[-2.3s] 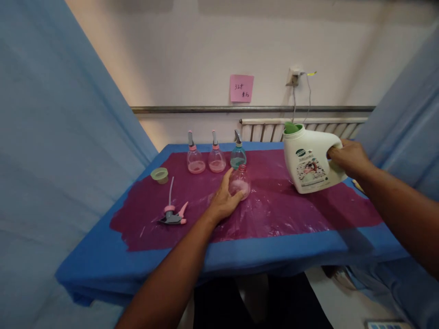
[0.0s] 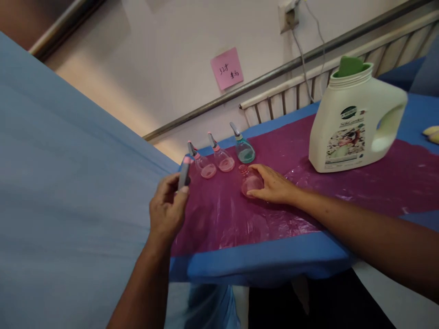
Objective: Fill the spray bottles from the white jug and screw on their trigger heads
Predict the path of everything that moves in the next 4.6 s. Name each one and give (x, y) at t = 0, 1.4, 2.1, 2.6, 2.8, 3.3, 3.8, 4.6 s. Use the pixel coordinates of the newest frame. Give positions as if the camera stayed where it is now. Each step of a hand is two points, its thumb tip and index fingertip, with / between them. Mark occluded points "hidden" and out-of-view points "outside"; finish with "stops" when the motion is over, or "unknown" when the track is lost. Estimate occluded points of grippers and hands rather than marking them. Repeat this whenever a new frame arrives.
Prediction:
grey and pink trigger head: (185, 173) (232, 151) (238, 155) (241, 154) (242, 157) (243, 156) (243, 156) (238, 162)
left hand: (188, 187)/(186, 179) (237, 159)/(237, 160) (243, 164)/(242, 163) (245, 165)/(243, 160) (243, 165)/(240, 161) (244, 166)/(239, 162) (247, 166)/(240, 165) (251, 167)/(242, 167)
right hand: (249, 193)/(247, 169) (247, 192)/(246, 169) (248, 192)/(246, 169) (248, 191)/(246, 169) (248, 192)/(245, 167) (249, 192)/(245, 169) (251, 192)/(247, 164) (242, 171)/(233, 164)

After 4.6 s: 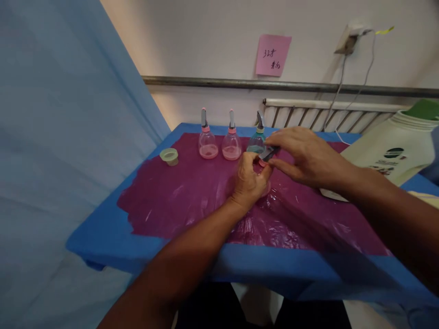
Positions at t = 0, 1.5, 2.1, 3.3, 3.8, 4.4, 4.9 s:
grey and pink trigger head: (270, 153) (269, 158) (267, 153) (267, 156) (270, 153) (269, 143) (269, 143)
left hand: (271, 164)/(262, 161) (274, 169)/(263, 165) (280, 174)/(261, 161) (270, 166)/(267, 166) (272, 168)/(265, 157) (248, 158)/(249, 143) (240, 155)/(242, 143)
right hand: (272, 163)/(262, 152) (266, 166)/(263, 165) (262, 167)/(272, 160) (265, 159)/(269, 158) (267, 160)/(262, 162) (285, 160)/(280, 130) (257, 182)/(260, 159)

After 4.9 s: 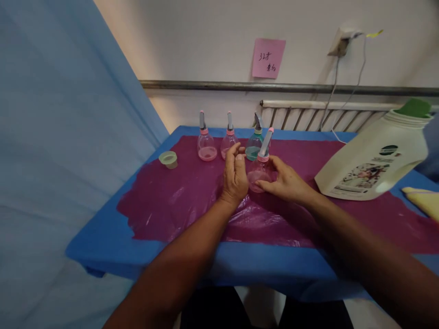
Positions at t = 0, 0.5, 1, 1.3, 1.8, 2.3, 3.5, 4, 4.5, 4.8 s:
left hand: (239, 156)/(241, 145) (249, 163)/(247, 149) (260, 181)/(258, 140) (255, 186)/(249, 151) (255, 185)/(248, 151) (250, 185)/(246, 151) (263, 190)/(253, 201) (267, 195)/(258, 206) (267, 192)/(257, 204) (266, 191)/(260, 202)
right hand: (257, 182)/(258, 159) (265, 182)/(269, 153) (274, 180)/(297, 142) (270, 181)/(284, 147) (271, 182)/(286, 148) (269, 184)/(280, 151) (272, 176)/(283, 184) (267, 185)/(279, 194) (268, 184)/(276, 194) (271, 169)/(282, 183)

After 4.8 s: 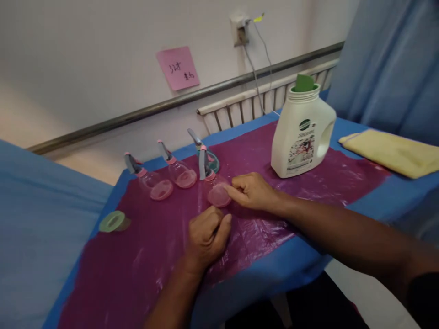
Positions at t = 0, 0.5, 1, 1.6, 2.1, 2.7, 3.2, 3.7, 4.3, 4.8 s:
left hand: (228, 218)/(226, 234) (284, 257)/(293, 236) (352, 284)/(337, 234) (323, 255)/(323, 224) (300, 228)/(303, 208) (303, 237)/(314, 224) (304, 238)/(312, 217) (305, 243)/(310, 216) (305, 244)/(314, 222) (305, 244)/(309, 217)
right hand: (226, 189)/(243, 197) (227, 181)/(245, 190) (228, 180)/(245, 188) (231, 178)/(247, 188) (231, 177)/(247, 187) (231, 178)/(248, 187) (232, 176)/(248, 186) (232, 179)/(248, 188) stops

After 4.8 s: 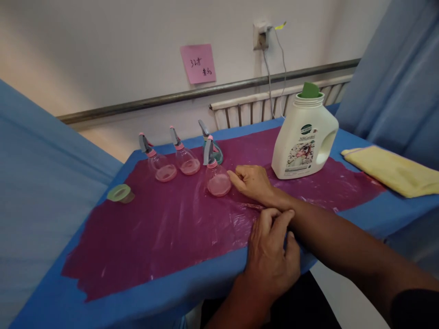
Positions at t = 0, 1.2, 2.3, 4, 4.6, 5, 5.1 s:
grey and pink trigger head: (209, 151) (209, 151) (209, 151) (213, 158) (212, 162) (213, 163) (216, 165)
left hand: (287, 237)/(294, 213) (246, 191)/(251, 189) (247, 200)/(250, 197) (229, 186)/(215, 170) unknown
right hand: (229, 172)/(242, 184) (236, 186)/(237, 186) (241, 191)/(244, 193) (210, 173)/(219, 159) (211, 171)/(220, 147) stops

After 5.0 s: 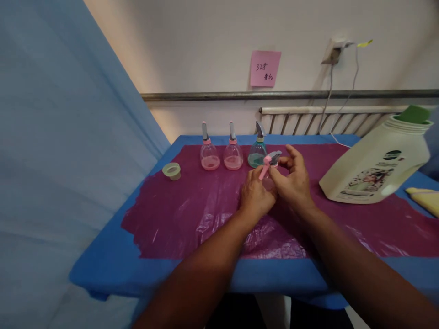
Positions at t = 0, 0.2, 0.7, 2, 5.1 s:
grey and pink trigger head: (271, 160) (273, 162) (274, 160) (275, 160) (161, 208)
right hand: (267, 167)/(284, 147) (267, 169)/(282, 147) (270, 170)/(280, 149) (266, 170)/(274, 152) (175, 215)/(173, 217)

